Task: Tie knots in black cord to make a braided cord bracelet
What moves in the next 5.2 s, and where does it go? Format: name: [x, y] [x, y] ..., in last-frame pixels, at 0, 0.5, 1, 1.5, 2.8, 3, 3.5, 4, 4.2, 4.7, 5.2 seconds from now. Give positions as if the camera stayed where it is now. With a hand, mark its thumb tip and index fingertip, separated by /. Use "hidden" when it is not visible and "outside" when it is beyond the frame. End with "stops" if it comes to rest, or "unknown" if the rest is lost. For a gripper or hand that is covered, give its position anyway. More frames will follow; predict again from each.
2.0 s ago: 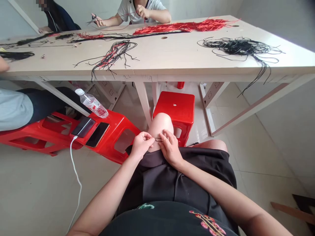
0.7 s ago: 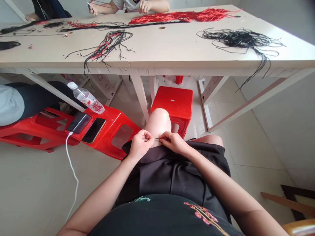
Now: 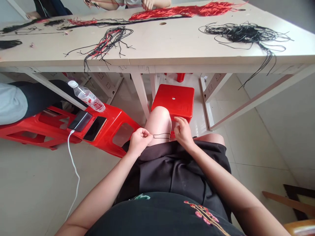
black cord: [162, 136] [153, 133] [152, 124] [155, 120] [154, 117] [154, 116] [155, 117] stops
left hand: [152, 136]/[148, 135] [154, 132]/[149, 131] [152, 126]/[147, 122] [151, 121]/[147, 118] [151, 116]/[149, 114] [150, 116]/[149, 114] [151, 119]/[151, 114] [153, 121]/[152, 118] [151, 119]/[152, 114] [152, 120]/[152, 119] [151, 120]/[151, 115]
right hand: [174, 126]/[171, 119] [153, 124]/[156, 112] [153, 110]/[158, 100] [155, 101]/[160, 90] [156, 96]/[160, 95] [157, 96]/[161, 96] [157, 97]/[161, 96] [157, 97]/[160, 97] [157, 97]/[160, 98] stops

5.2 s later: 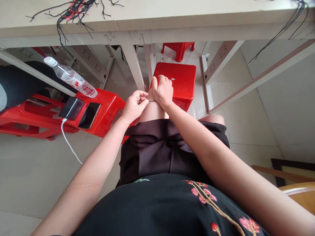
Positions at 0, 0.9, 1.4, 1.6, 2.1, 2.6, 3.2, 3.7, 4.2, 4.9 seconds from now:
left hand: [148, 102]/[148, 96] [148, 99]/[148, 101] [146, 99]/[148, 103] [147, 101]/[148, 101] [144, 103]/[145, 105] [142, 101]/[143, 108] [148, 104]/[147, 106] [149, 105]/[148, 105] [147, 104]/[147, 107] [157, 104]/[158, 105]
right hand: [153, 76]/[156, 79] [154, 77]/[156, 82] [155, 79]/[156, 84] [154, 80]/[155, 84] [152, 83]/[152, 84] [150, 85]/[148, 86] [156, 85]/[155, 86] [157, 84]/[155, 86] [159, 81]/[156, 89] [160, 79]/[156, 88]

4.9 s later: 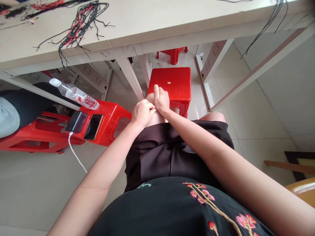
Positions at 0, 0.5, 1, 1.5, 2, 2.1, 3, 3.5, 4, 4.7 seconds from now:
black cord: [156, 109] [152, 104] [153, 107] [153, 107] [154, 109] [153, 110] [151, 114] [151, 116] [155, 116] [177, 114]
left hand: [154, 109]/[156, 111] [149, 104]/[147, 107] [154, 108]/[151, 112] [153, 107]/[151, 111] [155, 111]/[152, 114] [154, 111]/[151, 114] [153, 115]/[149, 117] [151, 116]/[150, 117] [151, 119]/[148, 120] [147, 121]/[146, 122]
right hand: [155, 86]/[152, 95] [154, 96]/[151, 95] [155, 104]/[156, 109] [157, 107]/[156, 109] [157, 108]/[157, 112] [156, 109]/[157, 112] [154, 113]/[162, 115] [153, 115]/[156, 118] [164, 113]/[170, 116] [209, 98]/[213, 103]

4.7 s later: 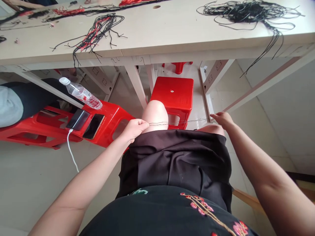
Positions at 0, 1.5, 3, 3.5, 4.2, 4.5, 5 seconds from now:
black cord: [177, 123] [153, 122] [164, 129] [161, 125] [156, 118] [155, 115] [154, 112]
left hand: [148, 126]/[147, 128] [150, 124]/[149, 126] [158, 132]/[160, 135] [154, 125]/[155, 127] [155, 119]/[155, 123] [153, 116]/[155, 118] [151, 112]/[153, 114]
right hand: [210, 111]/[214, 115] [154, 127]/[155, 128] unknown

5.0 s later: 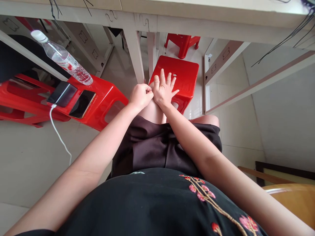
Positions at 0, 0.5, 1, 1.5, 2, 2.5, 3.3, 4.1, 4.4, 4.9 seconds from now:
left hand: [150, 93]/[152, 96] [151, 92]/[153, 95] [149, 91]/[152, 94] [150, 93]/[151, 92] [148, 95]/[149, 91] [144, 94]/[145, 86] [141, 92]/[141, 86] [142, 93]/[143, 90] [141, 92]/[144, 86] [142, 89]/[143, 90]
right hand: [156, 77]/[161, 70] [158, 72]/[163, 69] [156, 67]/[163, 69] [156, 68]/[162, 70] [157, 69]/[162, 70] [156, 69]/[162, 70] [156, 70]/[162, 71] stops

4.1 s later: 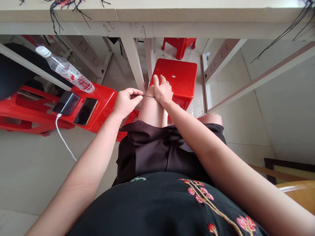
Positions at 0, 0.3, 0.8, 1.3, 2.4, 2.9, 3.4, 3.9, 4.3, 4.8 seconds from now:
black cord: [149, 96] [149, 97] [149, 97] [149, 98] [149, 98] [153, 100] [149, 82] outside outside outside
left hand: [142, 98]/[143, 94] [141, 96]/[144, 90] [142, 93]/[144, 94] [142, 96]/[143, 98] [141, 96]/[142, 100] [152, 99]/[153, 100] [151, 81]/[149, 86] outside outside outside
right hand: [154, 75]/[159, 75] [154, 75]/[159, 76] [155, 76]/[158, 77] [155, 76]/[157, 79] [156, 78]/[157, 82] [154, 79]/[154, 84] [150, 82]/[147, 82] outside outside outside

